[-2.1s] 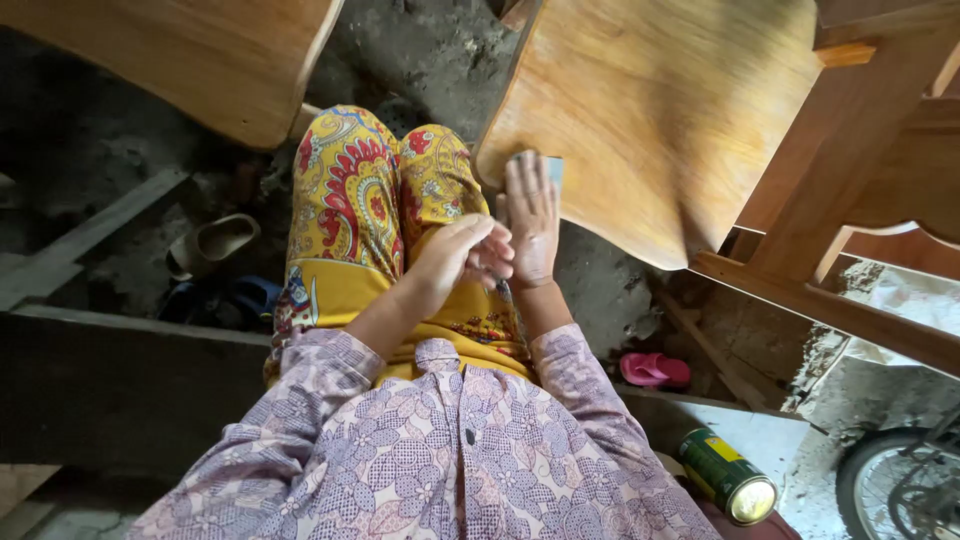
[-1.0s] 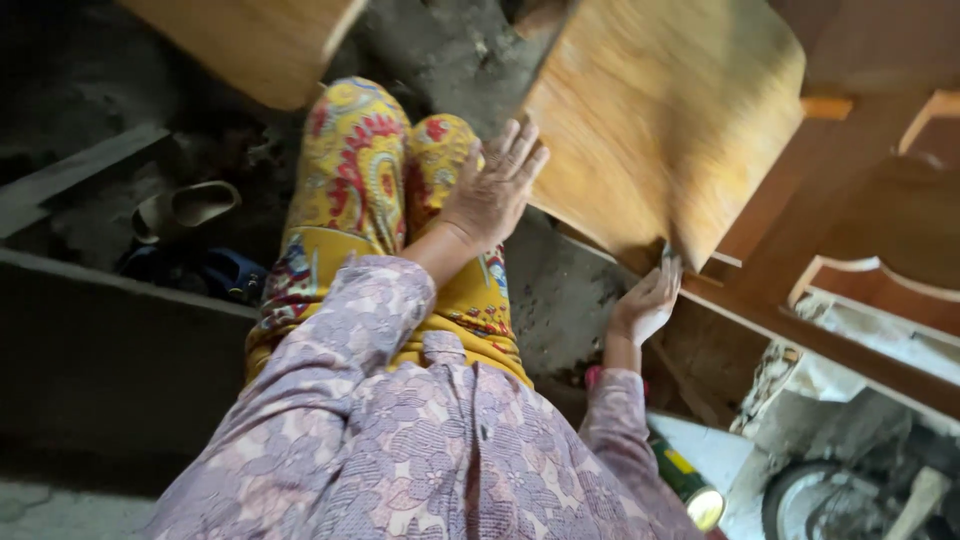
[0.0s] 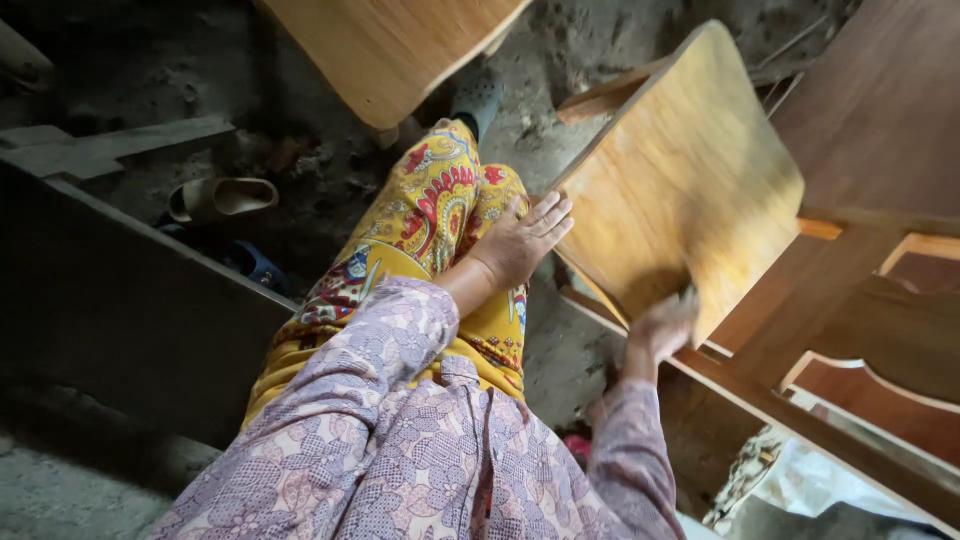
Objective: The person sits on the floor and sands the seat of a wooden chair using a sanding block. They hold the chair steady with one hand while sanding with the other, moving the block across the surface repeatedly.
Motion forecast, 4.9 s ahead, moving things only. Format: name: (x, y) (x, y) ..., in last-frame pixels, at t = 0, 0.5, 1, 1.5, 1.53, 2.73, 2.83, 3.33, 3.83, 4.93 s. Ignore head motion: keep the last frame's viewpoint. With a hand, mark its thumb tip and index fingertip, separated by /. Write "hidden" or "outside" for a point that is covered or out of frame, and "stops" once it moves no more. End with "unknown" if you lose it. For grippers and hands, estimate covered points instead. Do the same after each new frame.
folded gray sandpaper pad: (686, 295) (638, 213) (660, 191) (737, 287) (736, 284) (671, 97) (679, 85) (793, 186) (700, 33) (691, 235)
left hand: (536, 245)/(572, 220) (542, 240)/(575, 217) (550, 231)/(578, 216) (552, 228)/(580, 219) (552, 228)/(579, 219) (554, 229)/(585, 215) (558, 227)/(587, 215) (566, 219)/(590, 212) (563, 217)/(590, 209) (542, 239)/(580, 219)
right hand: (679, 296)/(691, 287) (630, 232)/(637, 217) (629, 205)/(653, 188) (728, 298)/(743, 282) (724, 289)/(741, 277) (657, 116)/(678, 92) (668, 104)/(678, 82) (788, 189)/(790, 181) (687, 36)/(684, 27) (677, 240)/(682, 225)

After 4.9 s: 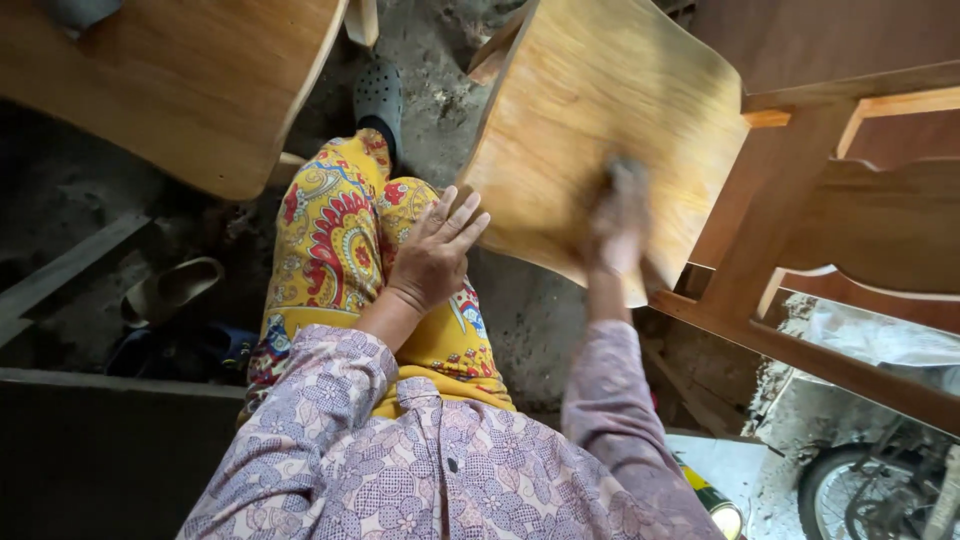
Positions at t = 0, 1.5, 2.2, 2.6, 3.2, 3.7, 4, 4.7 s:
folded gray sandpaper pad: (626, 177) (566, 273) (587, 273) (631, 287) (593, 241) (618, 247) (627, 265) (642, 273)
left hand: (461, 246)/(489, 214) (451, 266)/(473, 221) (452, 264)/(475, 220) (453, 264)/(475, 220) (455, 258)/(477, 215) (453, 256)/(479, 215) (458, 263)/(480, 222) (455, 265)/(477, 222)
right hand: (613, 187)/(613, 168) (559, 278)/(556, 258) (575, 284)/(573, 264) (619, 297)/(629, 280) (580, 246)/(588, 227) (608, 263)/(612, 245) (620, 267)/(612, 263) (626, 272)/(635, 265)

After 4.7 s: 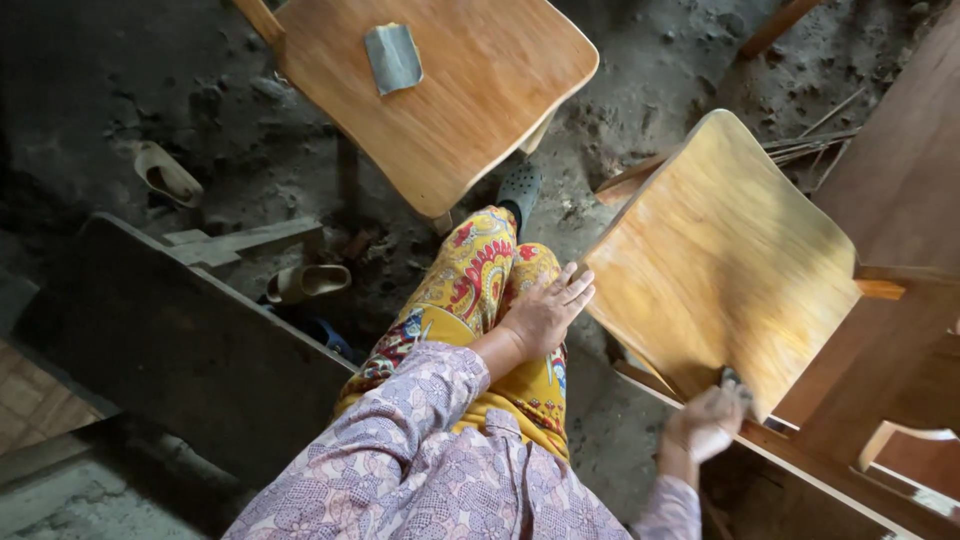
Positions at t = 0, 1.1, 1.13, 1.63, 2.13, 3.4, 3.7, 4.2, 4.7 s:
folded gray sandpaper pad: (734, 387) (617, 278) (617, 277) (714, 329) (746, 306) (741, 282) (680, 223) (833, 276) (720, 130)
left hand: (561, 321)/(595, 288) (565, 321)/(595, 287) (565, 322)/(595, 287) (568, 320)/(599, 283) (578, 311)/(605, 287) (584, 309)/(616, 287) (584, 309)/(616, 287) (589, 301)/(622, 282) (593, 295)/(619, 279)
right hand: (717, 382)/(728, 376) (602, 292)/(610, 273) (605, 295)/(611, 276) (694, 332)/(710, 328) (737, 318)/(736, 291) (720, 287)/(737, 271) (670, 246)/(680, 217) (817, 275)/(840, 264) (700, 143)/(723, 119)

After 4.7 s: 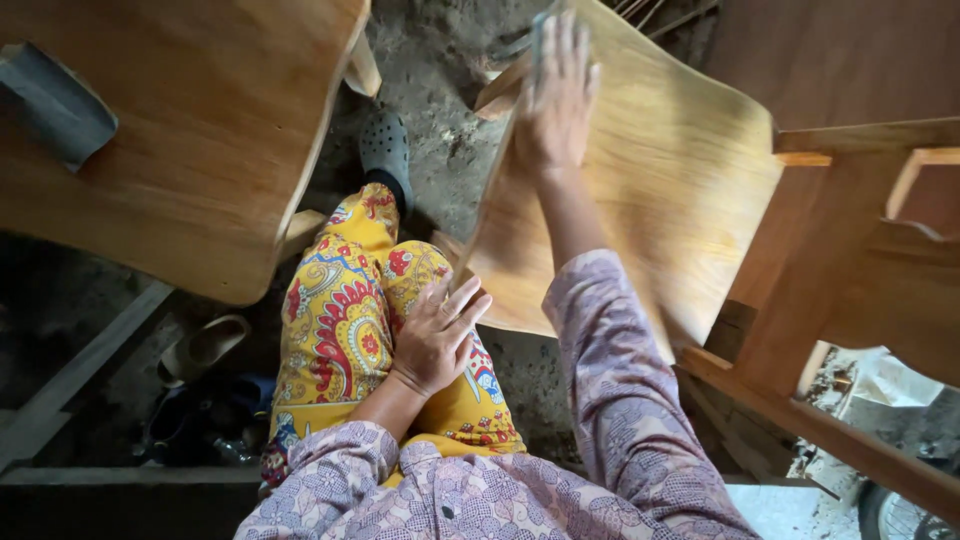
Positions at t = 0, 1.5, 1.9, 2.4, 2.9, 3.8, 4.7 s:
folded gray sandpaper pad: (554, 39) (631, 337) (490, 299) (638, 325) (511, 298) (573, 344) (631, 381)
left hand: (468, 324)/(489, 299) (239, 441)/(240, 429) (237, 441)/(238, 437) (232, 444)/(232, 435) (229, 444)/(230, 430) (221, 451)/(224, 432) (223, 451)/(226, 430)
right hand: (533, 69)/(553, 20) (622, 330)/(637, 318) (487, 321)/(487, 290) (618, 322)/(631, 308) (491, 330)/(511, 290) (566, 366)/(557, 335) (624, 391)/(623, 370)

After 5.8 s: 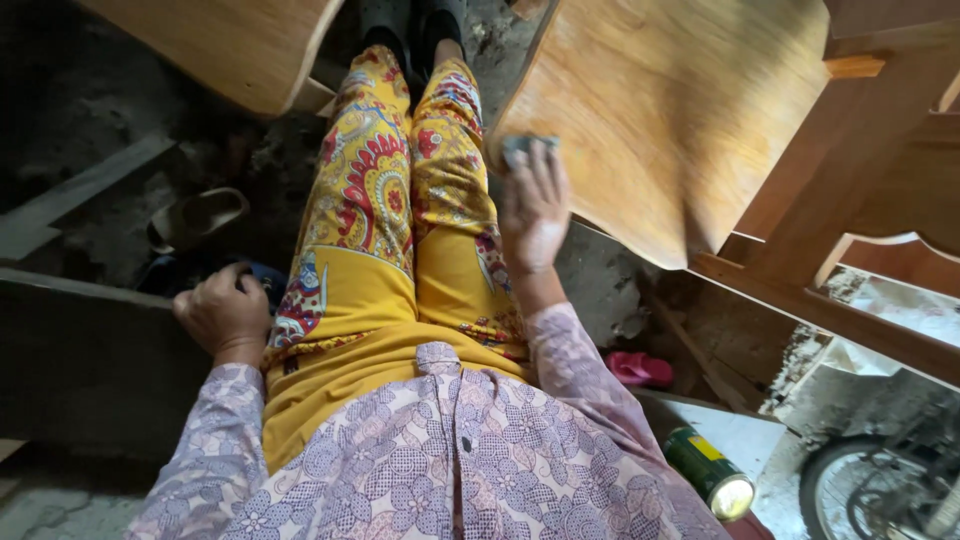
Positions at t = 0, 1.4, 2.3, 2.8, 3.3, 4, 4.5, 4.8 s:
folded gray sandpaper pad: (530, 153) (503, 118) (510, 133) (514, 121) (511, 123) (640, 222) (537, 170) (676, 233)
right hand: (525, 175)/(521, 151) (491, 145)/(493, 115) (495, 163)/(495, 138) (495, 153)/(496, 122) (483, 149)/(492, 114) (633, 238)/(621, 212) (530, 195)/(530, 172) (669, 240)/(665, 219)

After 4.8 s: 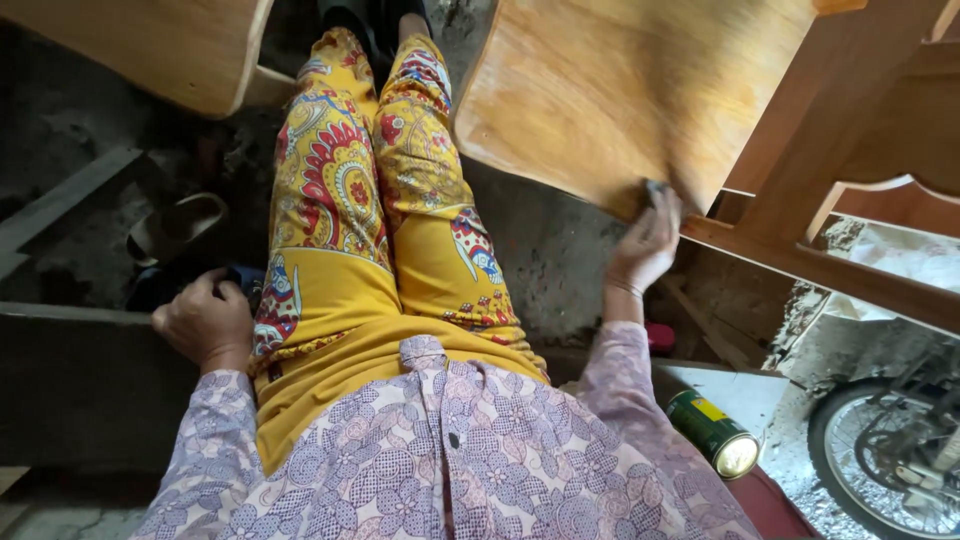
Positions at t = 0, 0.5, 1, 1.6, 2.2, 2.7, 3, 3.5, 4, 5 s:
folded gray sandpaper pad: (658, 197) (482, 110) (636, 126) (701, 157) (567, 67) (725, 90) outside (629, 170) (574, 221) (350, 316)
left hand: (218, 286)/(222, 269) (219, 286)/(220, 270) (221, 287)/(226, 272) (220, 286)/(225, 271) (222, 285)/(227, 268) (224, 282)/(226, 269) (221, 285)/(222, 272) (217, 287)/(219, 275) (187, 276)/(163, 251) (324, 326)/(343, 314)
right hand: (652, 205)/(646, 183) (489, 141)/(483, 111) (625, 141)/(616, 116) (693, 169)/(699, 152) (565, 110)/(560, 67) (709, 101)/(724, 83) outside (611, 189)/(619, 157) (576, 221)/(584, 208) (379, 327)/(371, 318)

